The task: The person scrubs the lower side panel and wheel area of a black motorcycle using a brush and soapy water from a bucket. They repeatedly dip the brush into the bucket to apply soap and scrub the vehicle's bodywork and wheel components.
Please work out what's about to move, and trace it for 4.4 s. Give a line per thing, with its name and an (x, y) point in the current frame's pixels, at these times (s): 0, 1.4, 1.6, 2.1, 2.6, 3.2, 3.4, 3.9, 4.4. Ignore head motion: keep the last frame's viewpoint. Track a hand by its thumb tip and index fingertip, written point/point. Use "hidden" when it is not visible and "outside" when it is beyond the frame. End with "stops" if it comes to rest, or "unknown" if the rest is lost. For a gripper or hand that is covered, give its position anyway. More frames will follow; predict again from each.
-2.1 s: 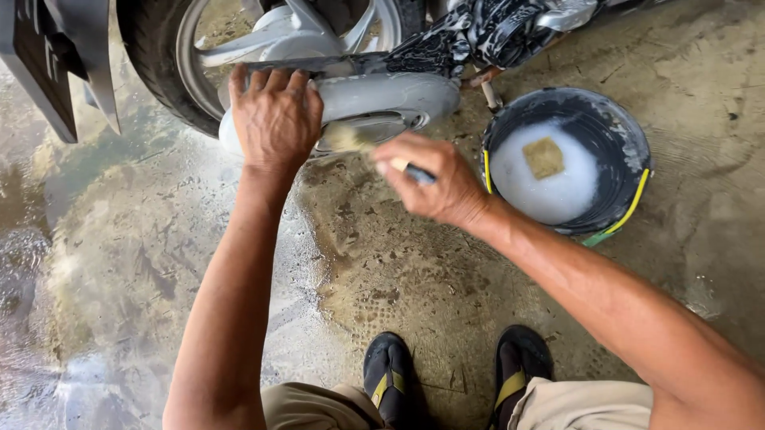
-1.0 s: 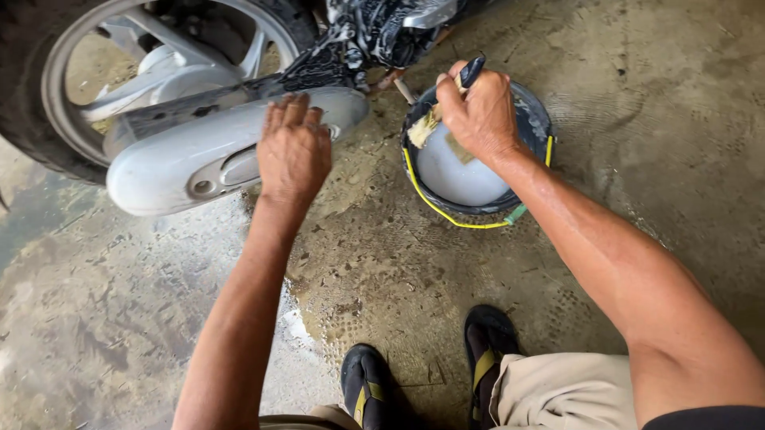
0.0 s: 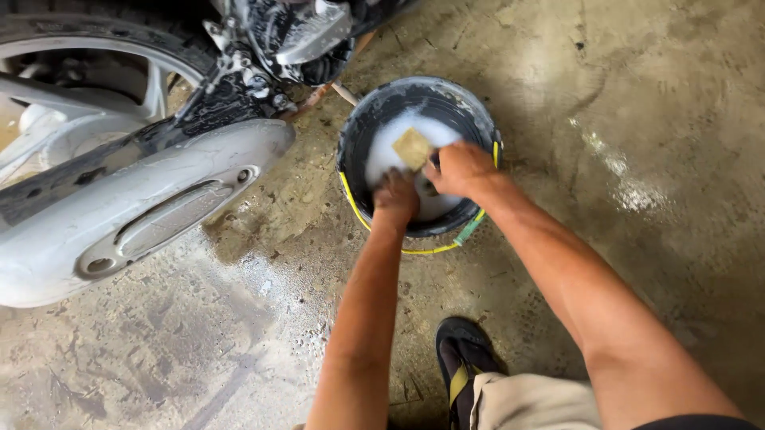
paintbrush with black-tipped handle: (433, 171) (75, 170) (149, 149) (138, 143) (191, 163) (237, 197) (223, 246) (179, 271) (105, 295)
left hand: (409, 192)/(406, 186) (93, 172)/(103, 177) (95, 166)/(103, 171) (94, 165)/(93, 162) (124, 157)/(104, 156) (148, 158)/(124, 150) (140, 160)/(127, 147) (138, 174)/(119, 154) outside/(4, 182)
right hand: (429, 171)/(440, 180) (55, 152)/(69, 146) (128, 124)/(131, 125) (135, 136)/(138, 138) (183, 160)/(194, 165) (232, 198)/(234, 200) (226, 241)/(224, 246) (190, 266)/(185, 275) (116, 300)/(110, 300)

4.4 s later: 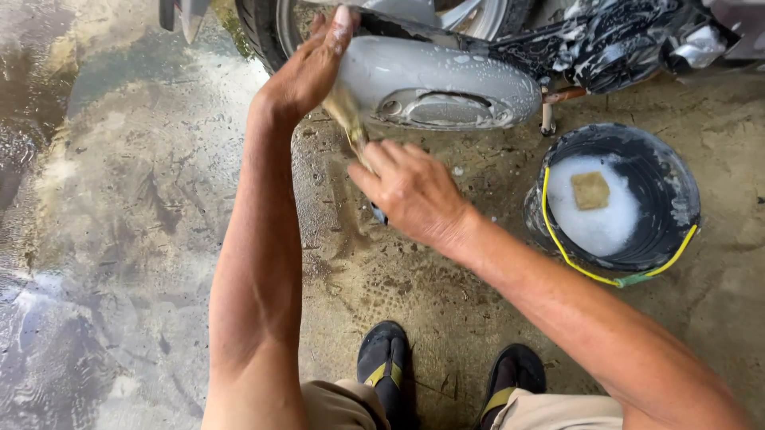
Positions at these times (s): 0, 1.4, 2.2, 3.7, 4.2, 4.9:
paintbrush with black-tipped handle: (360, 146) (398, 154) (382, 173) (469, 168) (433, 168) (504, 172)
left hand: (341, 15)/(348, 1) (385, 34)/(385, 35) (396, 51)/(389, 36) (393, 107)/(408, 43) (398, 105)/(421, 51) (415, 123)/(422, 55)
right hand: (366, 156)/(358, 152) (393, 171)/(394, 173) (391, 188)/(391, 190) (468, 179)/(457, 174) (444, 174)/(434, 172) (500, 187)/(494, 187)

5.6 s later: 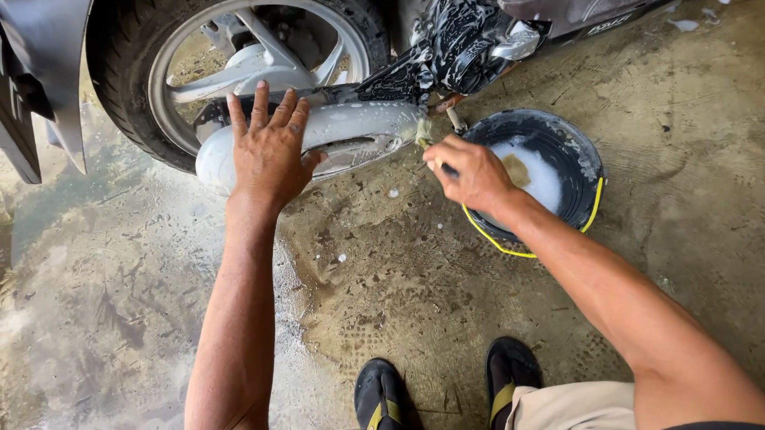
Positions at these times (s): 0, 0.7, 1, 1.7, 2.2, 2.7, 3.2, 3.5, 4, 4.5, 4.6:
paintbrush with black-tipped handle: (433, 150) (410, 85) (374, 76) (390, 60) (370, 57) (358, 58) (379, 75) (368, 59) (374, 54) (368, 87) (400, 120)
left hand: (320, 154)/(303, 103) (319, 112)/(309, 99) (304, 104)/(297, 81) (310, 103)/(306, 69) (318, 89)/(326, 70) (338, 51)/(344, 63) (343, 55)/(351, 66) (353, 66)/(352, 71) (358, 80)/(359, 86) (364, 92)/(372, 93) (369, 88)/(379, 94)
right hand: (439, 160)/(433, 156) (402, 86)/(396, 87) (374, 72)/(373, 76) (391, 60)/(392, 80) (360, 46)/(373, 69) (355, 60)/(371, 58) (367, 81)/(396, 82) (364, 72)/(393, 77) (364, 70)/(393, 77) (366, 93)/(367, 100) (399, 122)/(396, 120)

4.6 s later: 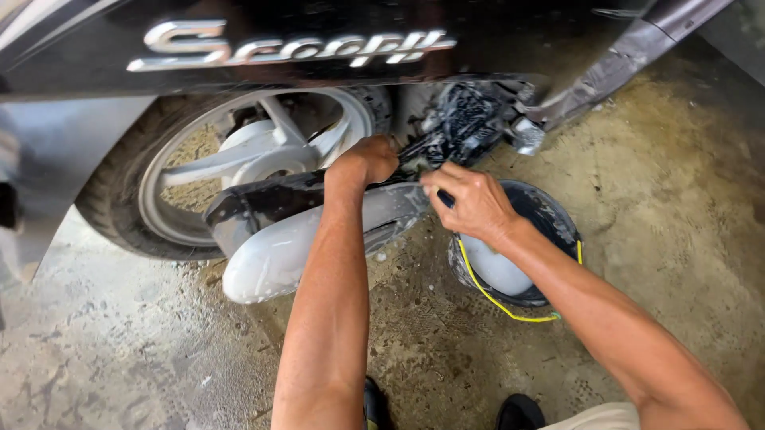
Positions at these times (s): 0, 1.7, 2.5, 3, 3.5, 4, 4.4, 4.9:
paintbrush with black-tipped handle: (433, 188) (430, 170) (469, 142) (470, 131) (442, 139) (455, 138) (440, 173) (438, 185)
left hand: (389, 154)/(387, 154) (404, 122)/(391, 143) (421, 108)/(410, 130) (418, 101)/(399, 127) (418, 90)/(405, 131) (432, 91)/(404, 133) (416, 101)/(389, 138) (411, 104)/(385, 130)
right hand: (432, 189)/(428, 188) (431, 188)/(426, 181) (464, 153)/(460, 141) (466, 144)/(462, 131) (449, 140)/(438, 131) (461, 147)/(452, 142) (443, 185)/(435, 181) (432, 197)/(424, 190)

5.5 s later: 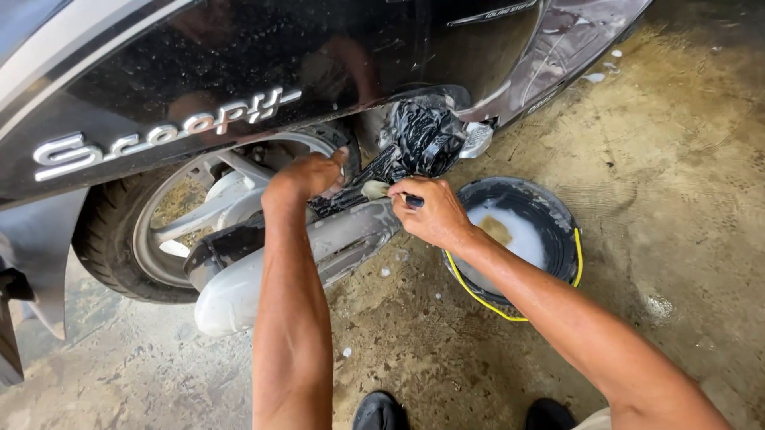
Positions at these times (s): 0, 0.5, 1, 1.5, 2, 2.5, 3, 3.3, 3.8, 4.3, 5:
paintbrush with black-tipped handle: (392, 193) (399, 193) (412, 195) (401, 208) (403, 201) (416, 180) (415, 195) (407, 206) (407, 215) (387, 185) (356, 175)
left hand: (341, 156)/(336, 177) (368, 167)/(357, 154) (370, 175)/(358, 164) (370, 181)/(366, 168) (372, 143)/(366, 150) (375, 145)/(361, 138) (375, 153)/(364, 149) (379, 145)/(364, 150) (366, 137)/(349, 168) (342, 144)/(329, 185) (319, 120)/(325, 163)
right hand: (394, 207)/(385, 202) (401, 200)/(390, 195) (411, 207)/(405, 203) (404, 212)/(399, 215) (399, 209)/(394, 209) (418, 186)/(408, 180) (421, 206)/(413, 209) (421, 222)/(414, 219) (416, 227)/(408, 224) (387, 198)/(377, 198) (363, 175)/(355, 178)

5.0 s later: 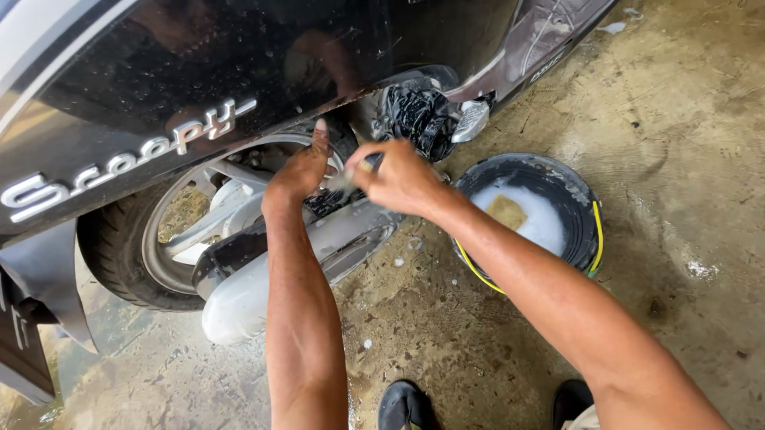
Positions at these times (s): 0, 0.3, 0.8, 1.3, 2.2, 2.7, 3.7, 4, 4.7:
paintbrush with black-tipped handle: (354, 172) (338, 177) (344, 128) (339, 140) (408, 162) (438, 163) (434, 171) (427, 171) (424, 179)
left hand: (314, 118)/(330, 160) (317, 118)/(336, 159) (307, 135)/(310, 141) (309, 127)/(326, 153) (379, 138)/(358, 130) (371, 149)/(367, 118) (371, 145)/(364, 123) (371, 146)/(363, 124) (369, 144)/(358, 121)
right hand: (361, 171)/(354, 175) (344, 178)/(343, 185) (327, 140)/(342, 161) (344, 147)/(360, 152) (413, 177)/(404, 167) (442, 186)/(440, 178) (441, 190)/(436, 185) (439, 192)/(430, 186) (440, 217)/(423, 200)

